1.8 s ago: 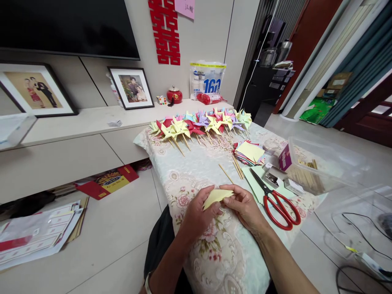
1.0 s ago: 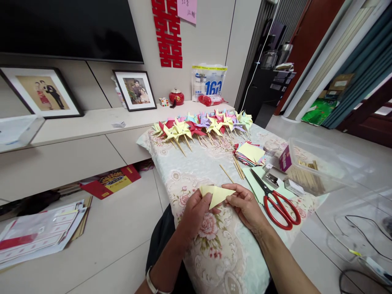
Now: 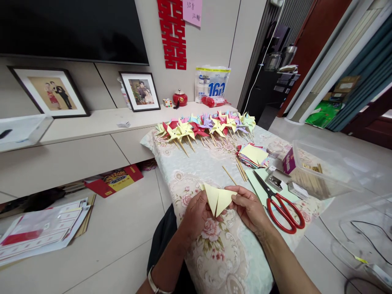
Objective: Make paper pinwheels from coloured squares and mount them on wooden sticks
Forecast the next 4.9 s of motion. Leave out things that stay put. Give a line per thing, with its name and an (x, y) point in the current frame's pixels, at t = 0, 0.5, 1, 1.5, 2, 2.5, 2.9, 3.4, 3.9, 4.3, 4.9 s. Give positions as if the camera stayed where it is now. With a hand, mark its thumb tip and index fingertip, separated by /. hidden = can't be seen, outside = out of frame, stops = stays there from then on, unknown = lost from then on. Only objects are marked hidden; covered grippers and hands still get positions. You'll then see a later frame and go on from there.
pale yellow pinwheel paper: (218, 198) (218, 203) (216, 201) (218, 201) (221, 203) (217, 195) (219, 198) (221, 201) (221, 205) (219, 210) (220, 210)
left hand: (208, 191)/(220, 194) (218, 199)/(220, 190) (218, 196)/(218, 194) (221, 199)/(222, 196) (224, 200)/(223, 196) (221, 194)/(219, 190) (217, 189)/(221, 190) (209, 186)/(214, 190) (197, 182)/(210, 192) (207, 181)/(213, 197) (225, 205)/(224, 204)
right hand: (230, 196)/(227, 190) (230, 199)/(225, 192) (233, 194)/(226, 191) (229, 202)/(224, 190) (234, 197)/(227, 190) (232, 197)/(225, 189) (228, 201)/(225, 189) (229, 205)/(224, 191) (231, 207)/(224, 193) (229, 211)/(220, 196) (229, 208)/(221, 192)

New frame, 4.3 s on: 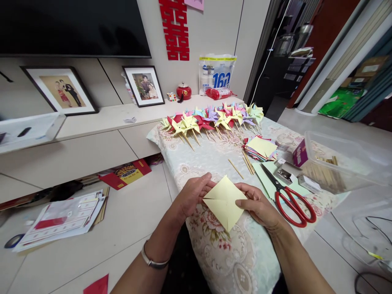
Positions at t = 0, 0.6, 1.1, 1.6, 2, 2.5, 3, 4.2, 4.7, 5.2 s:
pale yellow pinwheel paper: (225, 202) (226, 202) (223, 183) (225, 185) (230, 181) (233, 175) (229, 174) (230, 172) (233, 175) (233, 177)
left hand: (213, 174)/(219, 189) (231, 198)/(230, 196) (227, 179)/(224, 176) (229, 180)/(227, 178) (213, 169)/(227, 174) (235, 178)/(231, 170) (231, 174)/(230, 172) (235, 176)/(237, 175) unknown
right hand: (235, 203)/(227, 188) (235, 201)/(227, 184) (242, 184)/(234, 180) (238, 191)/(232, 180) (240, 188)/(238, 178) (242, 184)/(242, 176) (249, 181)/(249, 176) (236, 189)/(231, 190) (236, 188)/(237, 194) (236, 187)/(240, 194)

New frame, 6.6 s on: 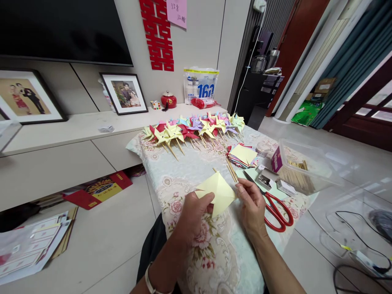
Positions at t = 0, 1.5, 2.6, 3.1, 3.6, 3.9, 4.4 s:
pale yellow pinwheel paper: (216, 194) (220, 199) (206, 192) (209, 193) (212, 195) stops
left hand: (218, 195)/(217, 195) (224, 203)/(224, 195) (206, 195)/(208, 193) (209, 200)/(209, 198) (211, 204)/(213, 200) stops
right hand: (240, 187)/(240, 181) (223, 199)/(227, 176) (216, 206)/(209, 206) (214, 207)/(214, 211) (215, 206)/(220, 211) stops

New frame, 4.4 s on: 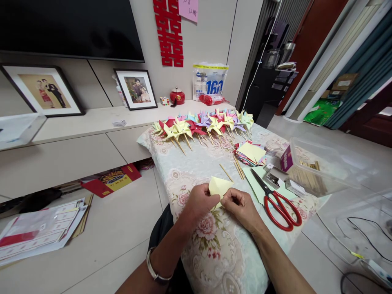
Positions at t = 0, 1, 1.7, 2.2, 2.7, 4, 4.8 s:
pale yellow pinwheel paper: (219, 190) (219, 189) (223, 197) (225, 195) (225, 199) (221, 193) (213, 190)
left hand: (219, 199)/(221, 195) (216, 197)/(216, 196) (214, 201)/(215, 203) (219, 203)/(220, 202) (218, 201)/(221, 201) (223, 193)/(223, 189) (215, 191)/(213, 192)
right hand: (222, 201)/(227, 206) (226, 196)/(230, 203) (230, 199)/(220, 182) (224, 203)/(222, 179) (225, 201)/(223, 178) (232, 191)/(235, 173) (221, 203)/(217, 203)

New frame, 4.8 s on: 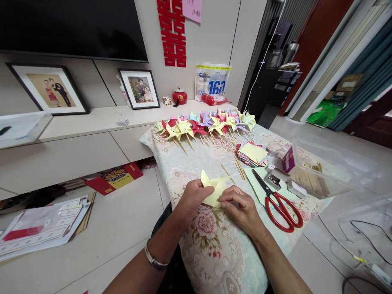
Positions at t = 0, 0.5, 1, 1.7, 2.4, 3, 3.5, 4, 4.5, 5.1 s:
pale yellow pinwheel paper: (214, 189) (218, 192) (219, 193) (219, 194) (220, 194) (220, 194) (220, 198) (219, 203) (222, 205) (226, 197)
left hand: (216, 191)/(214, 191) (221, 195)/(221, 195) (222, 197)/(222, 196) (223, 197)/(224, 194) (223, 197)/(223, 195) (221, 198)/(222, 198) (214, 200)/(216, 199) (218, 206)/(217, 205) (218, 206)/(222, 207) (225, 194)/(226, 194)
right hand: (222, 202)/(218, 202) (223, 200)/(226, 206) (224, 200)/(227, 204) (226, 199)/(229, 203) (226, 199)/(228, 203) (224, 199)/(228, 204) (241, 191)/(235, 174) (223, 204)/(222, 177) (222, 205)/(223, 177) (229, 196)/(232, 173)

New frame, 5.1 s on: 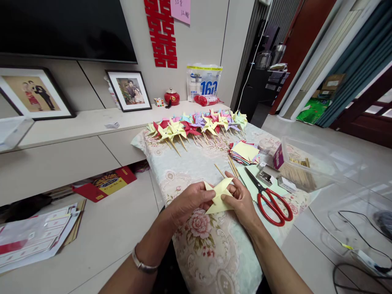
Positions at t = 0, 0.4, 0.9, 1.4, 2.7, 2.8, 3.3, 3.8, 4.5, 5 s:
pale yellow pinwheel paper: (219, 196) (219, 195) (212, 194) (201, 190) (206, 193) (206, 193) (210, 195) (210, 196) (211, 196) (209, 189)
left hand: (217, 193)/(218, 193) (224, 197)/(223, 189) (214, 195)/(215, 191) (203, 191)/(206, 186) (207, 196)/(210, 192) (208, 196)/(210, 193) (212, 200)/(212, 198) (212, 200)/(211, 199) (213, 201)/(212, 200) (212, 191)/(212, 190)
right hand: (221, 195)/(225, 172) (222, 194)/(225, 173) (222, 193)/(224, 175) (217, 199)/(212, 192) (215, 201)/(214, 203) (215, 201)/(215, 204) (217, 199)/(218, 204) (218, 200)/(219, 204) (219, 200)/(219, 205) (223, 192)/(222, 191)

